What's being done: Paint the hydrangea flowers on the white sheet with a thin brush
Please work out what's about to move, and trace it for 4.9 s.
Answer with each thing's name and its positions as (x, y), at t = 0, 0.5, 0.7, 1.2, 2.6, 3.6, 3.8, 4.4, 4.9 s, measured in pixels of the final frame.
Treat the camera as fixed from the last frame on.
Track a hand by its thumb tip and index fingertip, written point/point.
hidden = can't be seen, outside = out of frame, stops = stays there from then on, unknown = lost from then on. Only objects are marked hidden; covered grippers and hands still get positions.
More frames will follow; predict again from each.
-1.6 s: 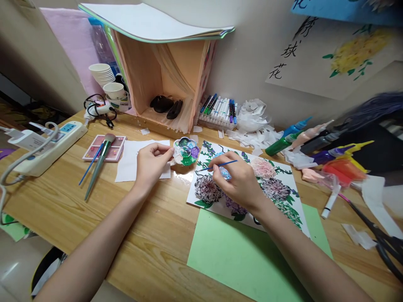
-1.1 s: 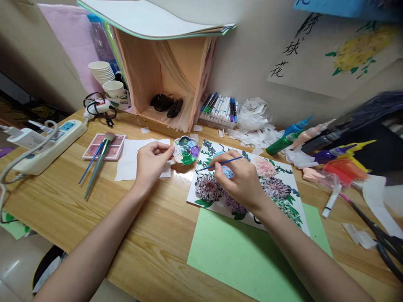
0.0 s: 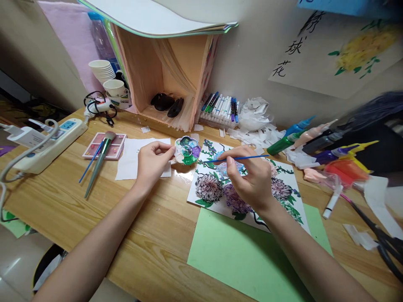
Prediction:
thin blue paintbrush: (234, 159) (236, 158) (229, 161) (225, 163) (225, 161) (226, 161) (232, 159) (228, 161) (228, 160)
right hand: (227, 159)/(217, 161) (229, 159)/(219, 161) (225, 161)/(218, 167) (220, 162)/(215, 170) (221, 160)/(216, 167) (221, 162)/(210, 163) (227, 160)/(216, 162) (224, 160)/(218, 167) (225, 159)/(218, 165)

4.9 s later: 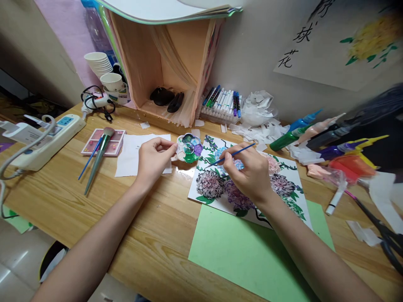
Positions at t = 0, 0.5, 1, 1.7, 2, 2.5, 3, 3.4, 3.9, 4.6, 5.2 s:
small flower-shaped paint palette: (189, 148) (189, 148) (189, 148) (189, 148) (188, 148) (196, 151) (197, 153) (198, 151) (194, 149) stops
thin blue paintbrush: (230, 156) (229, 156) (229, 154) (231, 153) (279, 134) (316, 133) (242, 159) (292, 137) (257, 141) stops
left hand: (179, 145)/(176, 146) (180, 145)/(176, 146) (179, 145)/(176, 146) (180, 145)/(176, 146) (178, 143)/(175, 145) (188, 146)/(181, 148) (187, 146)/(181, 148) (189, 145)/(181, 147) (185, 144)/(179, 147) stops
right hand: (227, 155)/(220, 162) (225, 155)/(220, 162) (226, 152)/(221, 165) (227, 150)/(222, 163) (270, 130)/(249, 139) (308, 130)/(279, 132) (240, 161)/(226, 162) (277, 137)/(259, 135) (252, 140)/(240, 139) stops

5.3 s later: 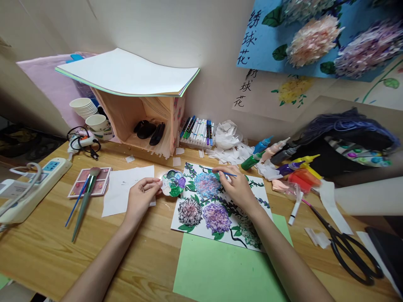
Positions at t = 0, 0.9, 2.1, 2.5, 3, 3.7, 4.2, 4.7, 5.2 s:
thin blue paintbrush: (222, 173) (224, 171) (223, 174) (223, 174) (223, 180) (233, 173) (227, 173) stops
right hand: (220, 172)/(212, 171) (221, 171)/(213, 170) (221, 173)/(213, 170) (220, 173)/(212, 172) (219, 180)/(209, 180) (228, 174)/(219, 173) (224, 172)/(216, 171) stops

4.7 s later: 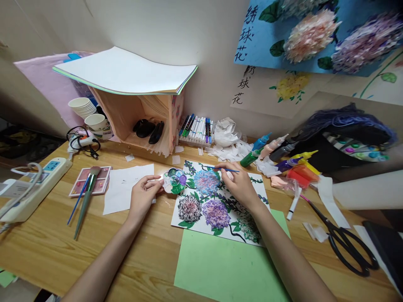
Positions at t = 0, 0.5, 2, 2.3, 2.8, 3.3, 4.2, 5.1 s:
thin blue paintbrush: (225, 169) (224, 170) (226, 170) (229, 169) (207, 186) (230, 167) stops
right hand: (222, 170)/(215, 169) (221, 169)/(214, 169) (223, 169)/(216, 170) (226, 169)/(216, 170) (205, 185)/(196, 187) (229, 165)/(222, 168) stops

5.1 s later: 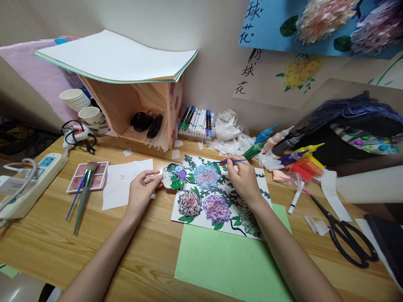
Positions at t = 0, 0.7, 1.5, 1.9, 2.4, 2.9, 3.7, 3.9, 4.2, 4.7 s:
small flower-shaped paint palette: (174, 176) (174, 176) (174, 177) (174, 176) (176, 176) (194, 181) (249, 199) (248, 200) (242, 199) (219, 184)
thin blue paintbrush: (230, 161) (229, 161) (213, 180) (217, 178) (274, 153) (299, 180) (324, 212) (321, 209) (314, 204) (311, 209)
left hand: (164, 175)/(159, 172) (165, 175)/(160, 172) (164, 175)/(160, 173) (164, 175)/(159, 173) (166, 175)/(161, 172) (184, 181)/(175, 174) (243, 200)/(225, 188) (240, 199)/(224, 190) (236, 199)/(219, 189) (211, 186)/(197, 178)
right hand: (228, 160)/(220, 163) (228, 160)/(221, 163) (212, 180)/(203, 181) (217, 179)/(206, 178) (271, 152)/(263, 151) (289, 176)/(275, 172) (321, 212)/(311, 207) (310, 204)/(299, 198) (300, 197)/(295, 195) (298, 202)/(293, 197)

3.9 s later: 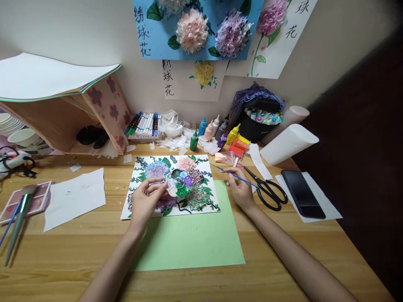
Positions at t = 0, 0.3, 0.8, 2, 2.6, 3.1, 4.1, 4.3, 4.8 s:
small flower-shaped paint palette: (179, 183) (176, 184) (154, 176) (128, 185) (156, 201) stops
thin blue paintbrush: (236, 176) (234, 174) (233, 178) hidden (208, 225) (208, 224) (210, 225) (212, 225) (209, 221)
left hand: (168, 183)/(163, 180) (164, 184)/(159, 181) (141, 179)/(135, 175) (112, 191)/(109, 184) (143, 202)/(138, 192) stops

